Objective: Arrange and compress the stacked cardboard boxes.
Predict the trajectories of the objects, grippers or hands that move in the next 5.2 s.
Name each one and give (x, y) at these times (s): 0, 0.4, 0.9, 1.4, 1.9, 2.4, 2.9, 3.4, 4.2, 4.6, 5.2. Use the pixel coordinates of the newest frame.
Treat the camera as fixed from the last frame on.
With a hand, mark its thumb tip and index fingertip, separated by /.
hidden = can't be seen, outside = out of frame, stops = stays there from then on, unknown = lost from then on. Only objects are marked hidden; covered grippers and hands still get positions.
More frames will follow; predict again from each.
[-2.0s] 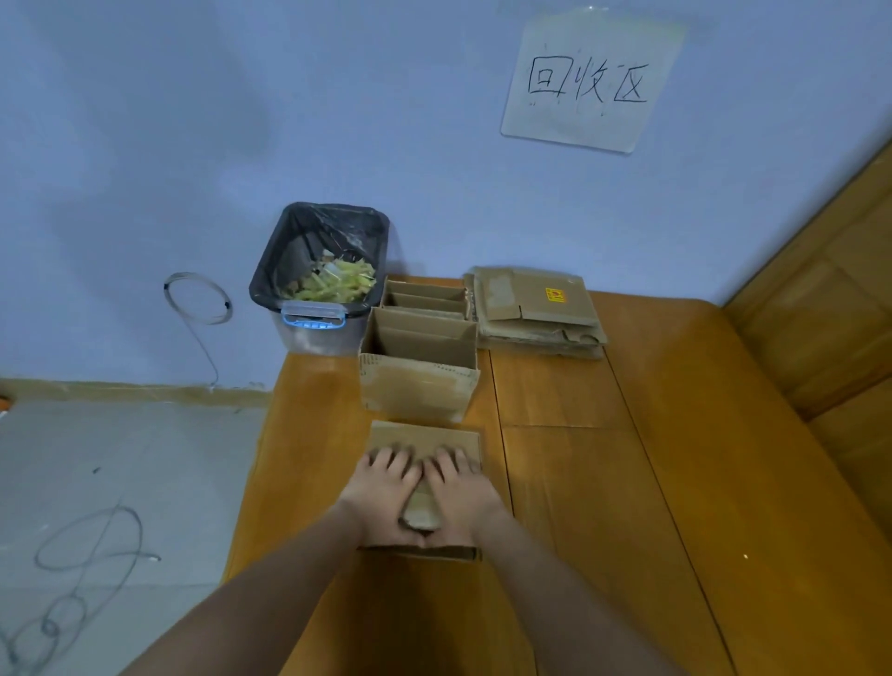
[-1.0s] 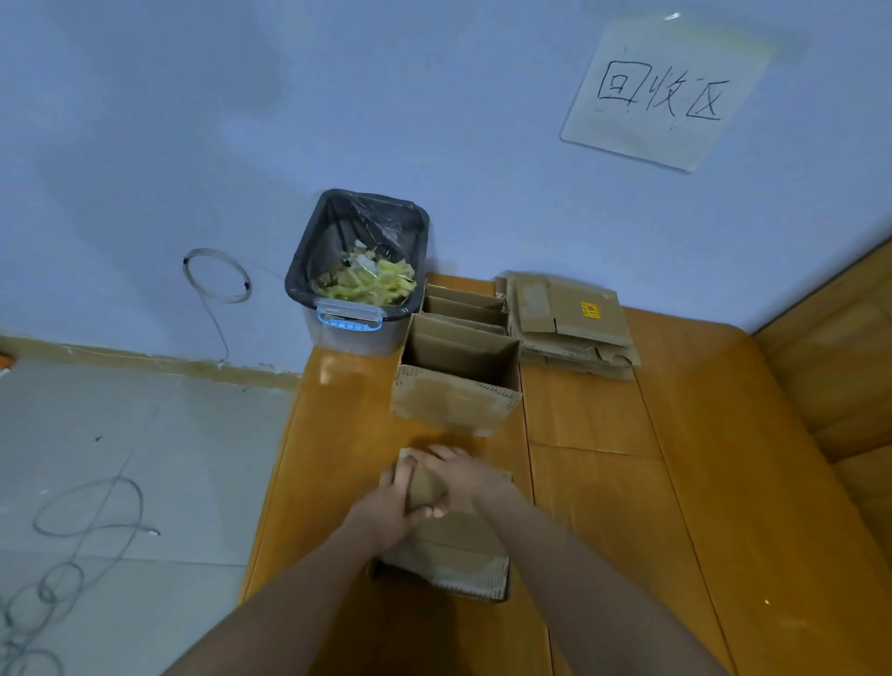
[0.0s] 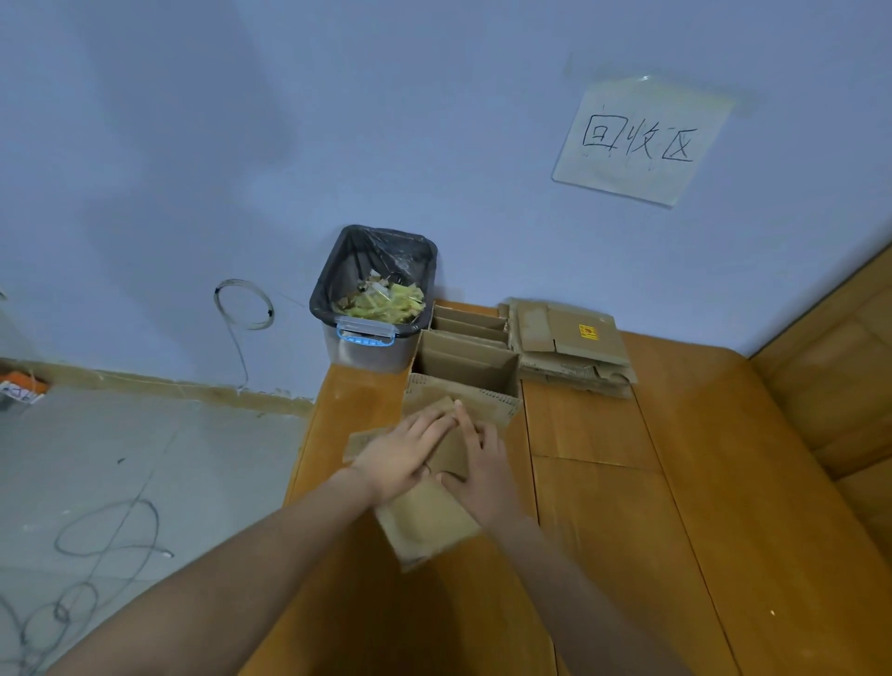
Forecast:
left hand: (427, 462)/(453, 409) (435, 506)/(464, 471) (449, 513)/(441, 477) (455, 520)/(433, 492) (454, 522)/(430, 495) (453, 523)/(430, 498) (452, 525)/(431, 499) (452, 520)/(431, 493) (452, 511)/(442, 467) (458, 514)/(449, 465) (459, 526)/(446, 472)
right hand: (434, 472)/(461, 400) (457, 522)/(464, 481) (474, 511)/(467, 486) (460, 509)/(445, 476) (461, 512)/(452, 482) (462, 508)/(453, 482) (457, 505)/(442, 484) (470, 502)/(449, 490) (459, 493)/(439, 470) (453, 495)/(440, 478) (455, 503)/(438, 480)

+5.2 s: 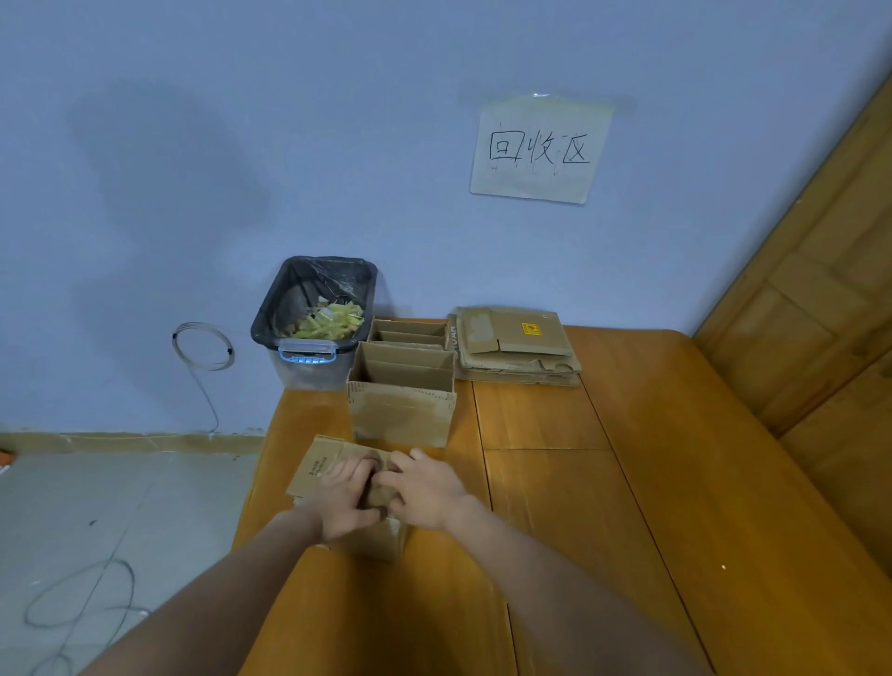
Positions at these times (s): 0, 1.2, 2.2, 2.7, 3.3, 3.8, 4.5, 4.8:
right hand: (386, 492)/(371, 474) (387, 489)/(377, 468) (401, 497)/(390, 486) (398, 486)/(387, 467) (402, 486)/(389, 476) (402, 485)/(384, 471) (396, 485)/(391, 478) (396, 487)/(388, 477)

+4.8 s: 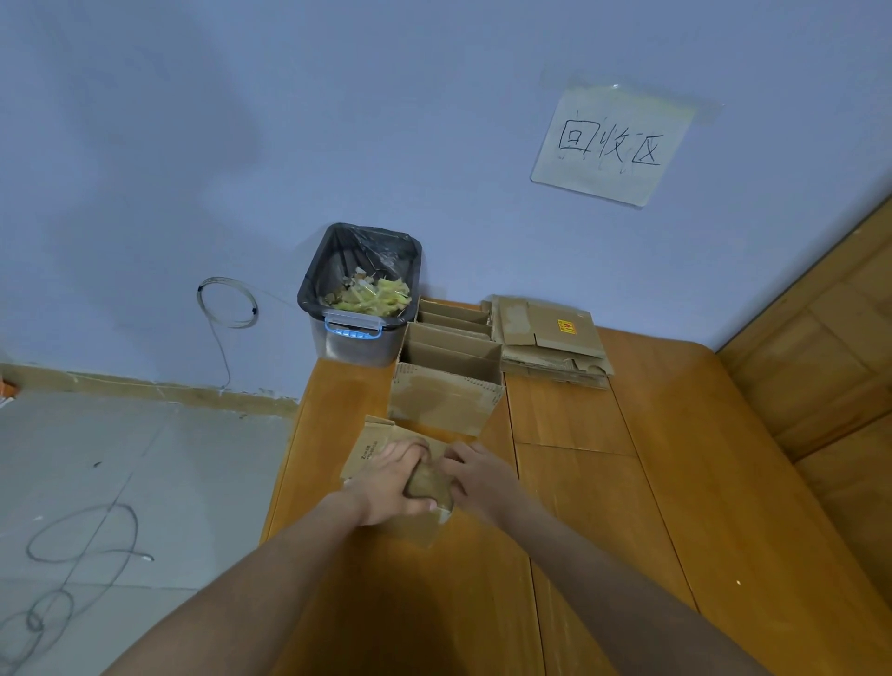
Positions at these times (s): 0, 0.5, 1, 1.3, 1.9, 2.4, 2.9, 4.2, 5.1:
right hand: (451, 476)/(440, 464) (454, 476)/(439, 466) (455, 480)/(438, 468) (455, 476)/(441, 467) (446, 467)/(438, 466) (439, 460)/(434, 462) (441, 470)/(420, 461) (461, 487)/(445, 479) (468, 493)/(434, 475)

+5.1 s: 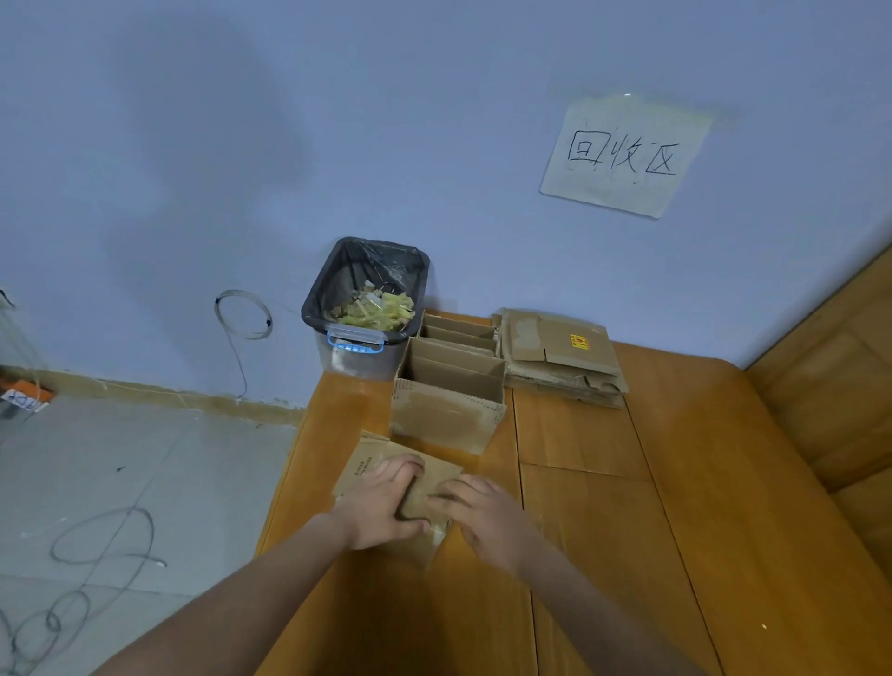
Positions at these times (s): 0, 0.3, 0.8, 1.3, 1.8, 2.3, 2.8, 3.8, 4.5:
small taped cardboard box: (399, 498) (399, 497) (431, 522) (434, 529) (432, 525) (420, 526) (417, 530) stops
strip of yellowish packing tape: hidden hidden hidden (442, 493) (424, 500) (407, 497) (397, 508) (413, 510) (442, 493)
left hand: (433, 520)/(425, 466) (434, 524)/(426, 466) (474, 516)/(465, 432) (449, 503)/(451, 458) (423, 500)/(428, 460) (402, 502)/(405, 462) (393, 516)/(394, 466) (402, 521)/(401, 473) (421, 580)/(413, 481)
right hand: (459, 518)/(424, 499) (463, 534)/(452, 523) (442, 482)/(444, 480) (450, 495)/(442, 482) (429, 491)/(416, 483) (403, 495)/(395, 488) (402, 500)/(385, 495) (422, 501)/(418, 502) (443, 480)/(462, 479)

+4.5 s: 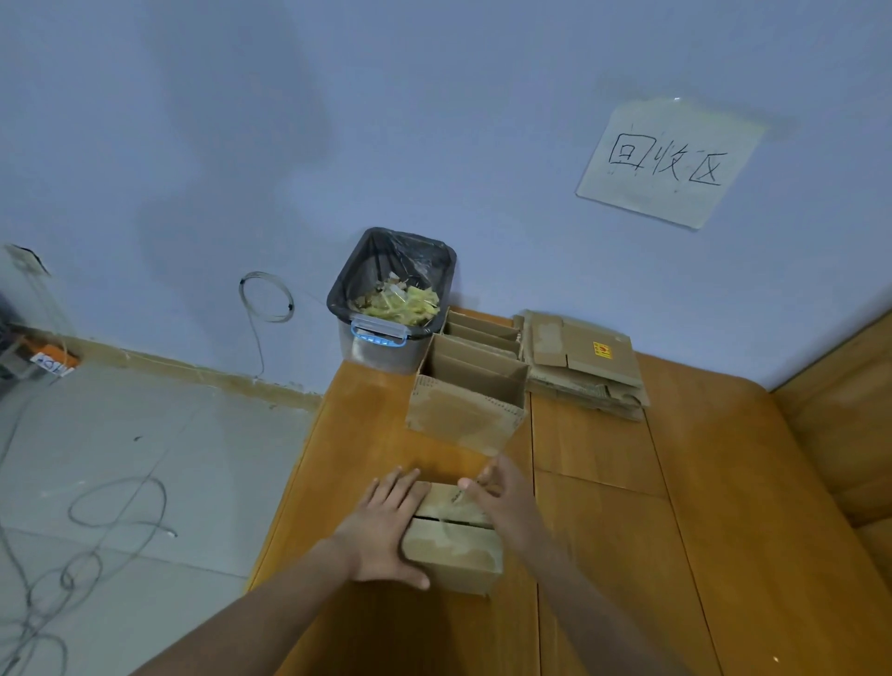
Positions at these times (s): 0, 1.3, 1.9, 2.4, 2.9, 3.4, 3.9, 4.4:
small taped cardboard box: (435, 534) (418, 561) (426, 543) (427, 537) (425, 541) (426, 545) (427, 543) (436, 545)
strip of yellowish packing tape: (460, 495) (435, 533) (449, 522) (447, 526) (461, 523) (465, 527) (476, 529) hidden
left hand: (433, 580)/(429, 479) (398, 589)/(417, 500) (411, 573)/(426, 488) (411, 577)/(426, 492) (412, 576)/(427, 491) stops
right hand: (462, 482)/(480, 483) (427, 536)/(422, 526) (439, 512)/(445, 505) (446, 515)/(446, 512) (467, 518)/(466, 512) (471, 526)/(467, 517) (492, 528)/(489, 502) (469, 577)/(468, 521)

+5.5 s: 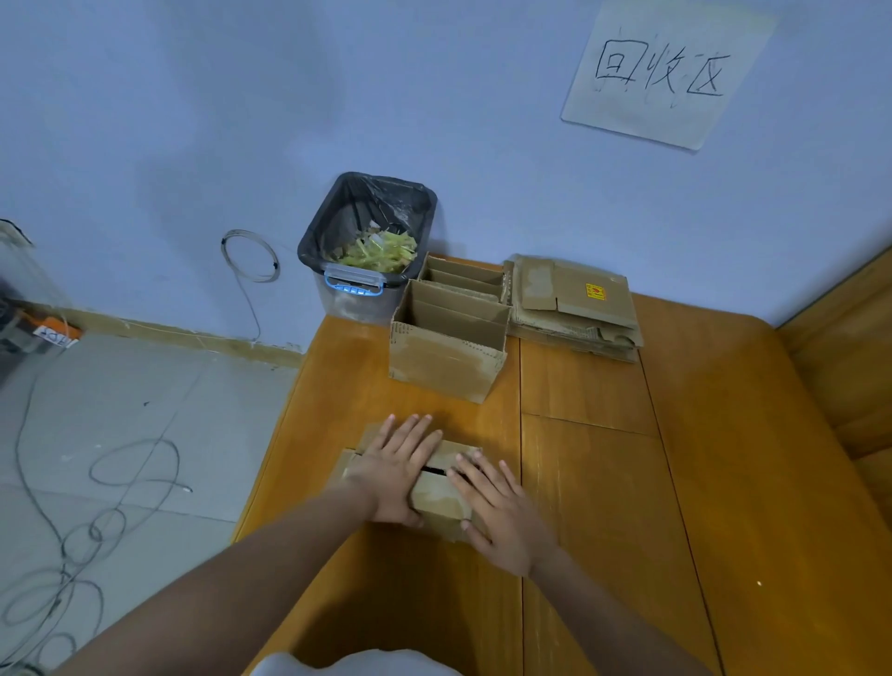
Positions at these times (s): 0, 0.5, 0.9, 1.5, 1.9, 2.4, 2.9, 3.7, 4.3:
small taped cardboard box: (411, 484) (393, 477) (382, 470) (390, 477) (387, 476) (380, 471) (377, 468) (382, 422) (383, 373)
strip of yellowish packing tape: hidden (450, 459) (443, 456) (453, 476) (450, 482) (437, 456) (444, 465) (458, 412) (409, 255)
left hand: (428, 518)/(436, 423) (421, 508)/(419, 423) (411, 504)/(406, 419) (408, 511)/(409, 425) (404, 510)/(405, 423) (400, 504)/(400, 420) (398, 502)/(399, 417) (405, 457)/(419, 379) (401, 401)/(413, 337)
right hand: (460, 518)/(451, 468) (448, 511)/(452, 455) (435, 510)/(445, 453) (455, 529)/(455, 475) (465, 548)/(459, 490) (425, 506)/(437, 448) (440, 514)/(443, 461) (469, 429)/(463, 395) (413, 271)/(418, 252)

